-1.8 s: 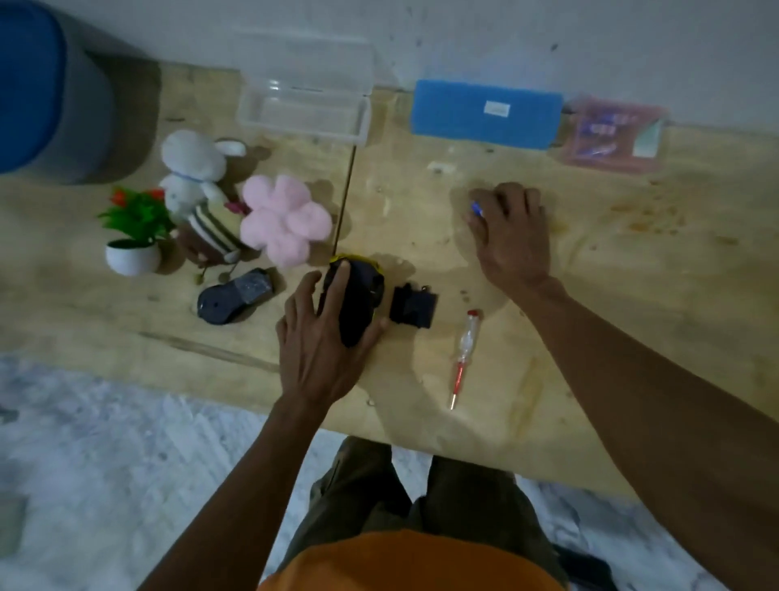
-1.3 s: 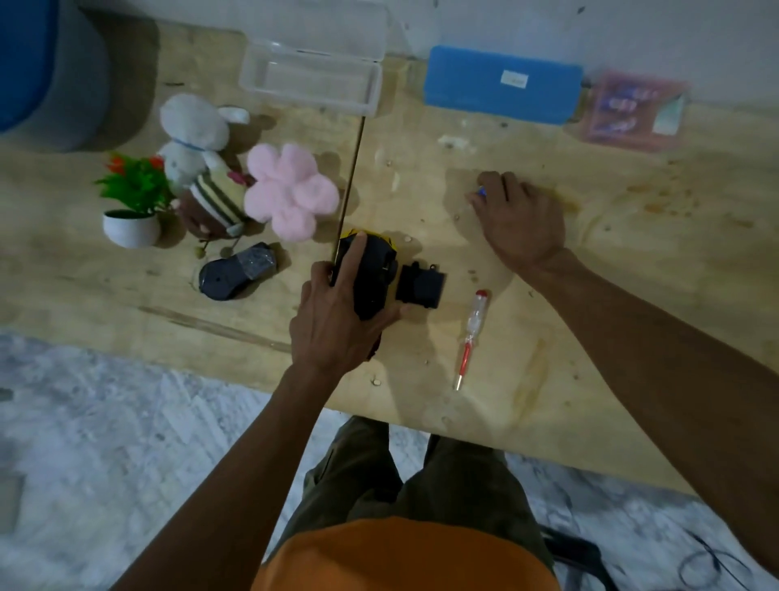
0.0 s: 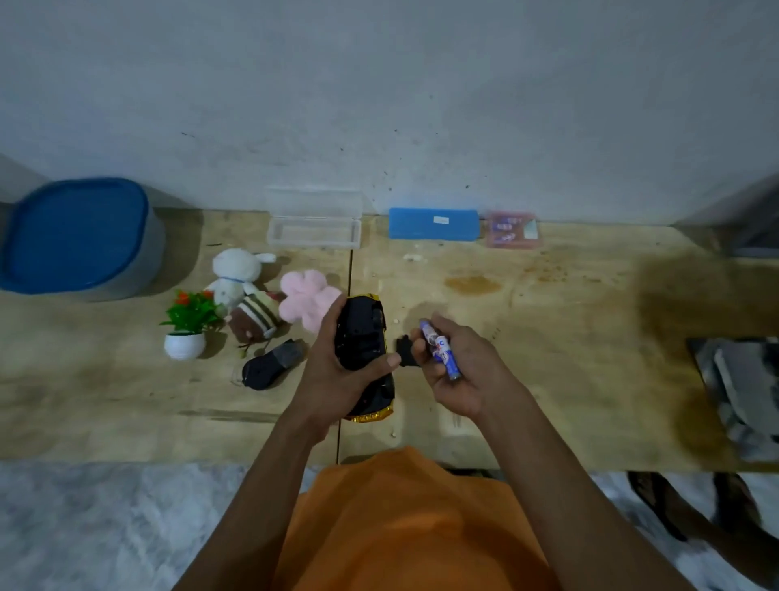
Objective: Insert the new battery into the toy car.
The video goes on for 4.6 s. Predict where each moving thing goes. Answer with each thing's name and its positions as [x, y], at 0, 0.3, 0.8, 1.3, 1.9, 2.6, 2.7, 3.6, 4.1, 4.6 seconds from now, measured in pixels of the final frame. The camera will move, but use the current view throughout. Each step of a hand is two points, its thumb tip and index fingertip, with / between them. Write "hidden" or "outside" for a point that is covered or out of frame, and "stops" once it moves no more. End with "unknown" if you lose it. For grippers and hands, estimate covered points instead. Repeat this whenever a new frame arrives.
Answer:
gold toy car with black underside: [365, 357] [330, 375] [339, 384] [374, 382] [364, 388] [346, 381] [347, 378] [346, 369] [340, 373] [337, 380]
blue and white battery: [430, 333] [391, 340] [375, 351] [386, 358] [360, 368] [349, 364] [351, 362] hidden hidden [341, 357]
blue and white battery: hidden hidden hidden hidden hidden [409, 368] [406, 361] [365, 357] [340, 355] [343, 370]
blue and white battery: [447, 359] [423, 373] [410, 390] [425, 354] [415, 361] [427, 383] [427, 375] [363, 357] [361, 349] [391, 344]
left hand: [398, 360]/[353, 295] [372, 376]/[324, 303] [368, 394]/[329, 312] [392, 405]/[360, 318] [383, 417]/[359, 328] [376, 406]/[343, 322] [376, 404]/[345, 320] [371, 410]/[353, 311] [364, 410]/[343, 311] [364, 416]/[337, 320]
right hand: [425, 320]/[418, 329] [390, 341]/[380, 336] [377, 347]/[380, 353] [382, 349]/[400, 351] [363, 360]/[393, 371] [408, 354]/[403, 347] [406, 343]/[405, 339] [338, 364]/[331, 356] [332, 357]/[332, 346] [384, 345]/[383, 325]

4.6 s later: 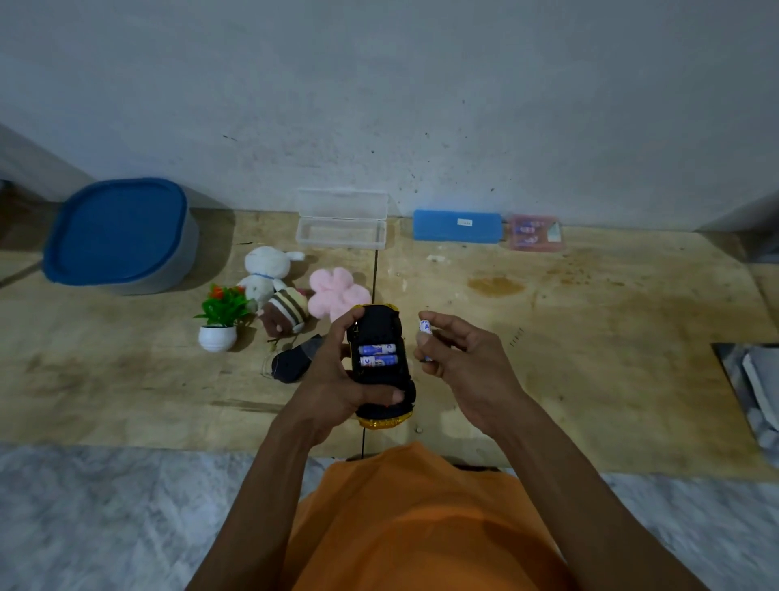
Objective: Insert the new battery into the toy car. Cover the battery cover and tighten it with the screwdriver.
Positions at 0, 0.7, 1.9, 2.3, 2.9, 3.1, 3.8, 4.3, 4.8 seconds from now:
gold toy car with black underside: [381, 366] [371, 374] [386, 357] [386, 364] [391, 370] [396, 373] [386, 375] [380, 370] [368, 377]
blue and white battery: [377, 349] [367, 358] [384, 343] [384, 350] [389, 357] [394, 360] [383, 361] hidden hidden
blue and white battery: [379, 361] [366, 370] [383, 355] [383, 362] [390, 367] [395, 370] [384, 371] hidden hidden
blue and white battery: [426, 336] [389, 367] [385, 367] [385, 374] [391, 377] [396, 380] [387, 381] hidden hidden
black battery cover: [431, 347] [431, 347] [431, 347] [431, 347] [431, 347] [439, 346] [435, 345] [379, 361] [365, 373]
left hand: [400, 405]/[373, 313] [388, 411]/[358, 321] [406, 405]/[378, 309] [405, 408]/[379, 316] [405, 405]/[385, 327] [411, 409]/[388, 330] [406, 411]/[376, 329] [395, 422]/[372, 320] [385, 430]/[362, 324]
right hand: [420, 336]/[418, 318] [393, 355]/[406, 354] [386, 352]/[395, 346] [379, 361]/[390, 355] [456, 332]/[459, 325] [440, 344]/[450, 328] [435, 341]/[442, 337] [392, 350]/[396, 342] [376, 357]/[380, 347]

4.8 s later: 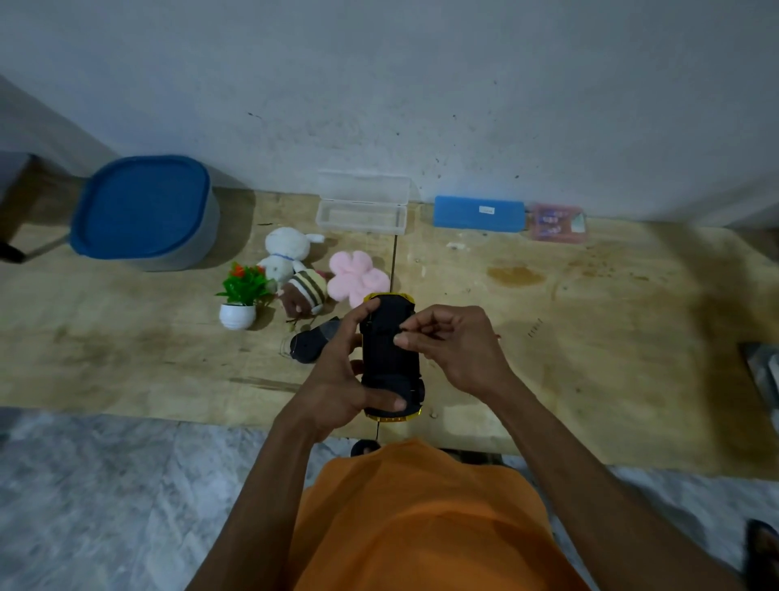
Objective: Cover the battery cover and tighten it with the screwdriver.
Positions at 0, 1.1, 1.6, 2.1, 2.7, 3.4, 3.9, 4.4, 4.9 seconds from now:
gold toy car with black underside: [391, 357] [426, 347] [439, 347] [440, 347] [431, 340] [428, 344] [428, 341] stops
black battery cover: [389, 352] [426, 343] [443, 343] [444, 342] [434, 336] [431, 341] [431, 338] stops
red and clear screwdriver: hidden hidden [501, 365] [502, 353] [491, 272] [486, 280] [475, 279] [471, 276] [465, 281]
left hand: [406, 410]/[386, 305] [437, 392]/[430, 298] [447, 387]/[436, 303] [451, 387]/[433, 302] [443, 385]/[429, 290] [440, 392]/[426, 290] [443, 388]/[421, 287] [439, 386]/[421, 285] [437, 389]/[418, 288]
right hand: [398, 338]/[403, 328] [439, 341]/[439, 326] [493, 345]/[496, 350] [505, 338]/[505, 341] [483, 269]/[519, 229] [475, 276]/[515, 234] [463, 282]/[489, 234] [474, 271]/[486, 236] [473, 269]/[483, 238]

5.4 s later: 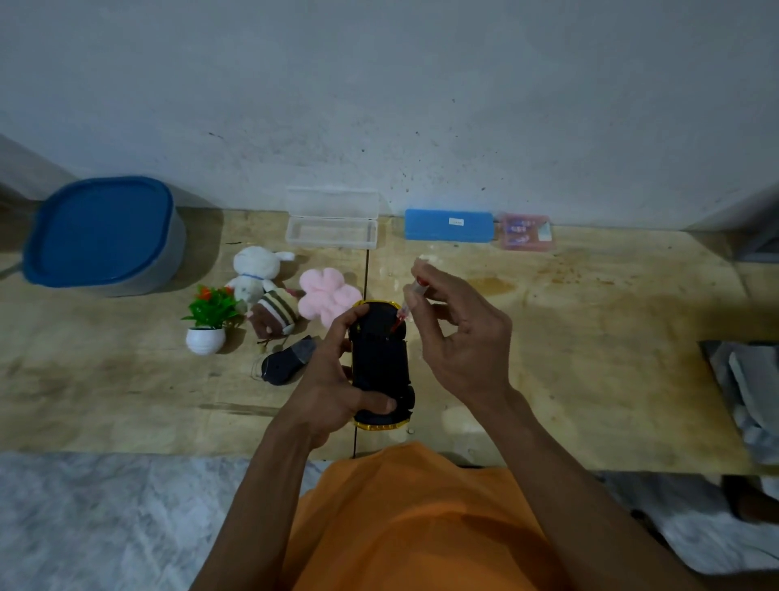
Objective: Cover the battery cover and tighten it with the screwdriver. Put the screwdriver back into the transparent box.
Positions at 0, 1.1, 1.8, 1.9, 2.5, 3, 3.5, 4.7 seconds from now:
gold toy car with black underside: [380, 364] [332, 398] [384, 352] [392, 345] [425, 335] [411, 326] [415, 331] [394, 335]
black battery cover: [380, 362] [332, 395] [385, 349] [393, 343] [428, 334] hidden hidden hidden
red and clear screwdriver: [408, 306] [358, 338] [488, 300] [516, 301] [540, 305] [537, 299] [522, 305] [321, 226]
left hand: [394, 413]/[375, 311] [344, 448]/[331, 340] [384, 340]/[348, 296] [390, 332]/[373, 299] [417, 299]/[402, 283] [432, 316]/[406, 292] [429, 329]/[411, 304] [294, 231]/[274, 219]
right hand: [417, 295]/[429, 263] [359, 338]/[382, 301] [495, 291]/[531, 267] [524, 292]/[559, 268] [546, 295]/[571, 273] [538, 289]/[557, 268] [523, 296]/[538, 273] [329, 229]/[330, 231]

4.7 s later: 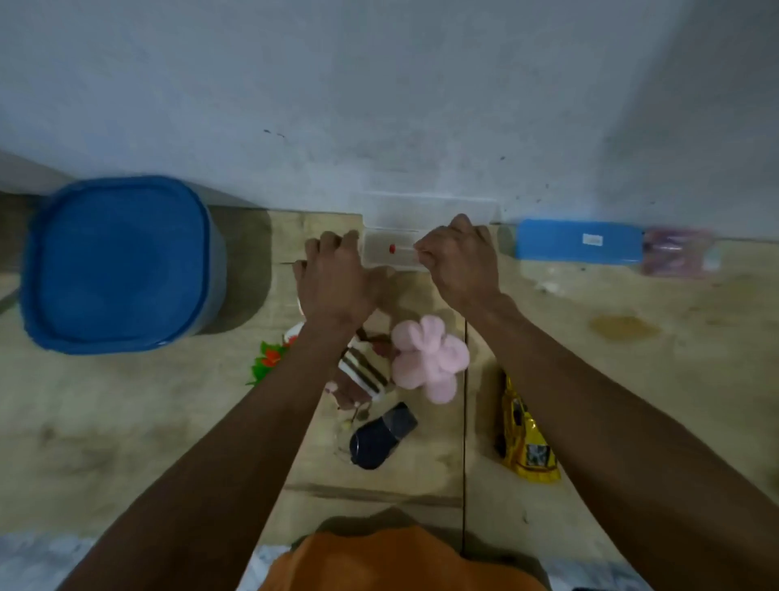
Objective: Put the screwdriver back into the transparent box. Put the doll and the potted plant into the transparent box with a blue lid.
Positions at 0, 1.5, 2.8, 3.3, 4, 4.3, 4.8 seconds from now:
blue square lid: [116, 264] [116, 264] [116, 264] [116, 264] [131, 262] stops
left hand: [385, 266]/[352, 243] [398, 264]/[383, 247] [308, 344]/[295, 322] [82, 350]/[27, 328] [112, 280]/[59, 240] [110, 279]/[53, 237] [99, 279]/[44, 240]
right hand: [427, 256]/[426, 256] [443, 260]/[454, 249] [390, 329]/[385, 299] [177, 327]/[193, 293] [186, 278]/[211, 268] [182, 271]/[209, 269] [180, 274]/[211, 269]

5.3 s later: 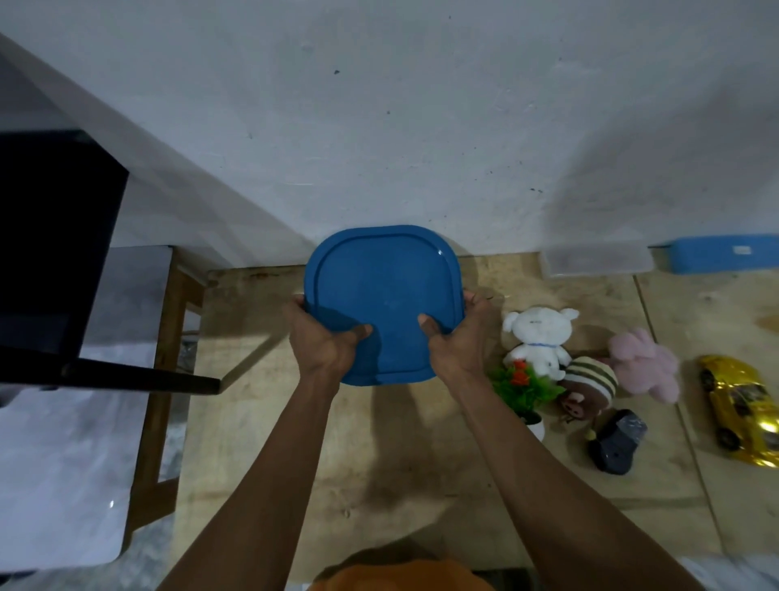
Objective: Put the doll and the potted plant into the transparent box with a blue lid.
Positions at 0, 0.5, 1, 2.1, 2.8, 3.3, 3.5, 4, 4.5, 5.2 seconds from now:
blue square lid: [383, 303] [395, 355] [415, 499] [406, 472] stops
white plush doll: [538, 339] [538, 339] [538, 339] [538, 339] [547, 325] [547, 324] [552, 325] [534, 293] [379, 310] [381, 315]
striped plush doll with pink flower: [616, 377] [616, 377] [616, 377] [616, 377] [604, 337] [595, 335] [597, 335] [598, 309] [414, 283] [402, 285]
left hand: [371, 327]/[316, 302] [396, 381]/[300, 321] [425, 529]/[330, 471] [475, 443]/[427, 407] [571, 324]/[533, 299] [576, 320]/[539, 302] [573, 311]/[539, 300] [544, 271]/[511, 265] [374, 285]/[358, 287] [368, 297]/[352, 282]
right hand: [422, 316]/[458, 296] [437, 375]/[495, 322] [450, 515]/[492, 453] [580, 427]/[598, 409] [578, 342]/[610, 312] [589, 342]/[613, 310] [598, 335]/[615, 314] [615, 288]/[594, 309] [412, 283]/[432, 260] [416, 270]/[436, 240]

